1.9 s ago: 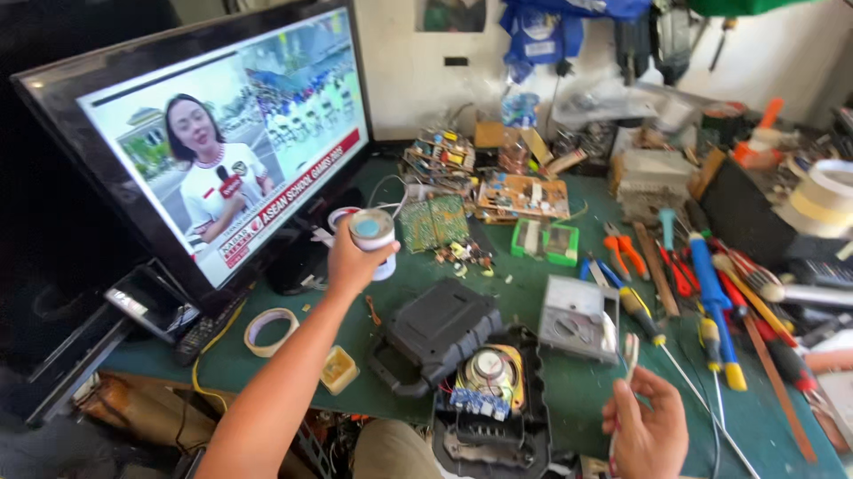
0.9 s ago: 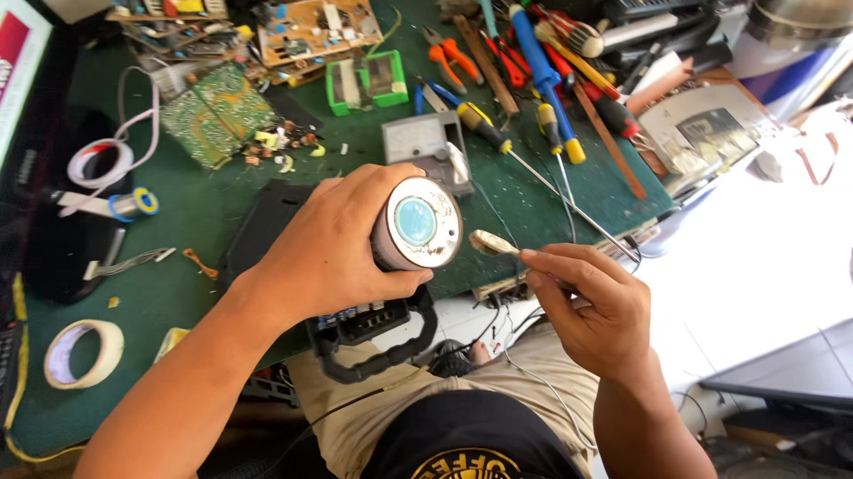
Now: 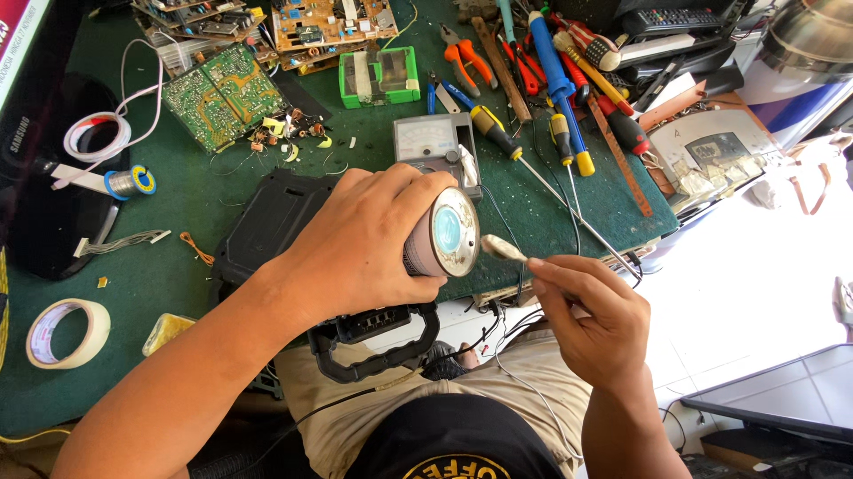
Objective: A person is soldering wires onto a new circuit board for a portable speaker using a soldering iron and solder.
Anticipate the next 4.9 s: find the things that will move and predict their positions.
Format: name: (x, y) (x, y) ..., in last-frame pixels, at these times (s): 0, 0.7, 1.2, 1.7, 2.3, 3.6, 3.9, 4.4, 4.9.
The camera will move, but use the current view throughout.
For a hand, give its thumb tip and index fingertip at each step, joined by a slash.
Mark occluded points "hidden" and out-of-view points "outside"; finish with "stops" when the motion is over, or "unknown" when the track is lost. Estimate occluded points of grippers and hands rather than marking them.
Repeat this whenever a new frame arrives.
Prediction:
white thinner can with blue cap: (436, 234) (442, 236) (447, 235) (444, 235) (441, 232) hidden (155, 212) stops
white and pink toothbrush: (536, 266) (531, 270) (535, 271) (533, 269) (531, 264) (551, 295) (463, 302) (386, 295) (386, 289)
left hand: (439, 286)/(452, 186) (444, 283)/(464, 184) (447, 283)/(469, 183) (444, 279)/(464, 183) (441, 280)/(458, 183) (273, 286)/(275, 278) (340, 313)/(337, 284) (332, 305)/(326, 286) (339, 306)/(330, 286)
right hand: (539, 279)/(531, 269) (535, 280)/(528, 272) (540, 282)/(530, 274) (536, 280)/(529, 272) (530, 278)/(525, 270) (549, 299)/(558, 285) (467, 306)/(466, 301) (397, 295)/(385, 297) (398, 289)/(387, 293)

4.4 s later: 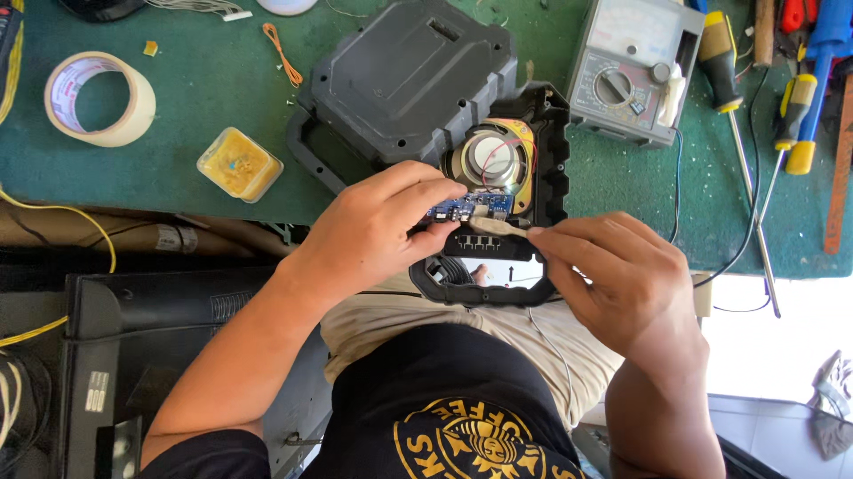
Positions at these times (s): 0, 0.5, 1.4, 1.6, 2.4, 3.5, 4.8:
white and pink toothbrush: (533, 236) (538, 228) (552, 237) (550, 237) (547, 229) (547, 232) (667, 209)
small blue circuit board: (469, 208) (476, 207) (490, 201) (491, 202) (494, 201) (493, 200) (495, 172)
left hand: (453, 214)/(460, 190) (463, 221)/(466, 193) (475, 212)/(474, 189) (473, 211)/(475, 188) (478, 213)/(476, 188) (477, 210)/(477, 189) (471, 194)/(475, 176)
right hand: (547, 241)/(533, 238) (553, 235)/(538, 234) (559, 243)/(548, 239) (560, 245)/(545, 238) (554, 239)/(543, 228) (557, 237)/(545, 231) (687, 208)/(676, 195)

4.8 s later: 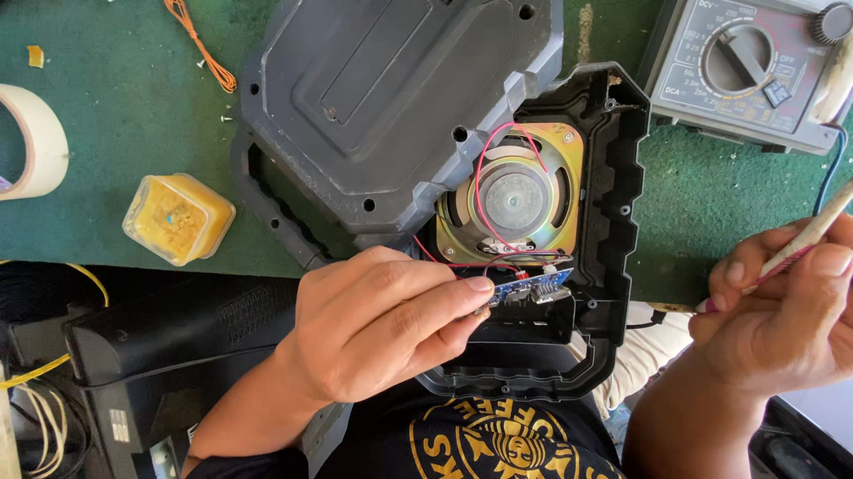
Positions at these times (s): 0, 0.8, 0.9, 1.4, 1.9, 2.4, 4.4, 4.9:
white and pink toothbrush: (793, 250) (794, 246) (795, 245) (801, 239) outside outside outside outside
small blue circuit board: (513, 286) (514, 286) (515, 287) (508, 295) (507, 282) (502, 277) (481, 330) (481, 330)
left hand: (478, 304)/(482, 284) (474, 303)/(481, 286) (473, 299)/(482, 286) (482, 318)/(480, 282) (492, 318)/(477, 289) (490, 322)/(474, 297) unknown
right hand: (833, 260)/(814, 226) (831, 257)/(816, 232) (833, 257)/(819, 232) (832, 248)/(820, 232) (825, 238)/(817, 227) (655, 355)/(665, 374) outside (626, 395)/(627, 401)

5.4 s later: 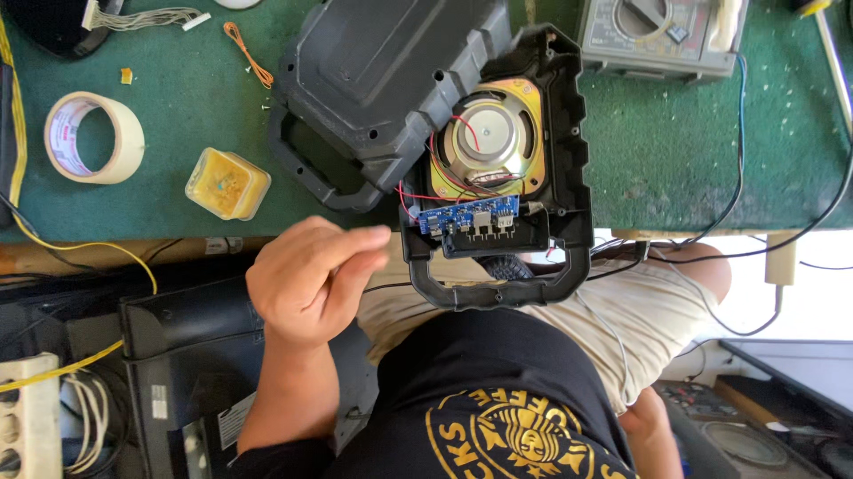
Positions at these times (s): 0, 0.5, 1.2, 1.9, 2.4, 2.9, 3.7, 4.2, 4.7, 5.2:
small blue circuit board: (468, 217) (468, 217) (468, 217) (470, 213) (474, 239) (484, 202) (476, 166) (470, 138) (488, 142) (488, 118)
grey analog multimeter: (662, 24) (662, 24) (662, 24) outside outside outside outside stops
left hand: (380, 244)/(381, 240) (319, 260)/(353, 280) (427, 260)/(423, 223) (477, 261)/(469, 193) (508, 251)/(511, 198) (484, 186)/(519, 119) (485, 178)/(505, 130) (459, 162)/(434, 133) (473, 165)/(435, 146) (485, 152)/(471, 124)
right hand: (664, 371)/(667, 361) outside/(840, 358) outside (592, 84)/outside (599, 25)/outside outside (569, 97)/(568, 83) (581, 70)/(571, 52) (573, 114)/(562, 72) (541, 123)/(547, 109)

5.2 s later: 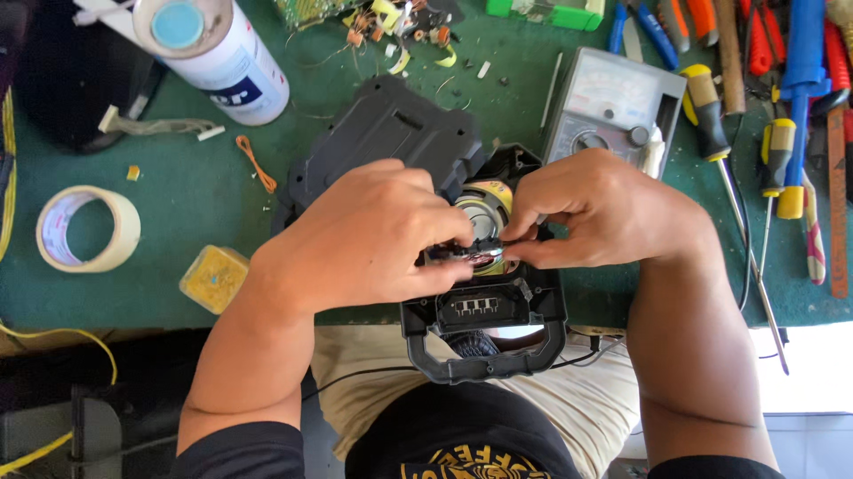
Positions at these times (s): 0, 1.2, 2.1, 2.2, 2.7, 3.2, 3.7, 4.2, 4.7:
small blue circuit board: (467, 251) (484, 247) (490, 259) (488, 258) (484, 251) (475, 260) (470, 262) (471, 260) (468, 267)
left hand: (463, 272)/(452, 249) (474, 224)/(458, 246) (473, 252)/(459, 260) (470, 250)/(455, 262) (459, 258)/(456, 263) (479, 253)/(456, 241) (437, 270)/(443, 245) (431, 271)/(447, 241) (442, 290)/(450, 260)
right hand: (508, 255)/(511, 245) (517, 269)/(508, 249) (515, 288)/(516, 246) (511, 287)/(517, 245) (505, 288)/(520, 246) (511, 293)/(519, 254) (505, 283)/(522, 248) (505, 282)/(523, 246) (524, 297)/(519, 249)

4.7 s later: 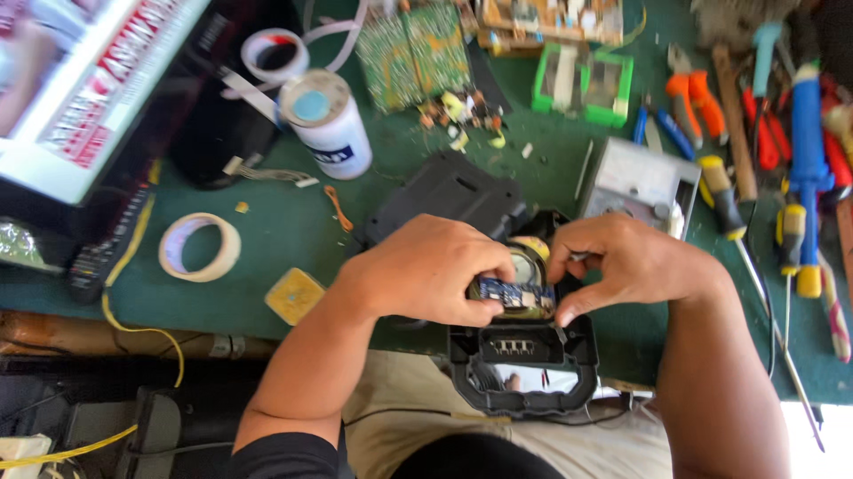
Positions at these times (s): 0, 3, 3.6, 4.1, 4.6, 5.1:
small blue circuit board: (513, 294) hidden hidden (506, 296) (493, 293) (485, 306)
white tissue: hidden hidden hidden (834, 431) (545, 268) (540, 272)

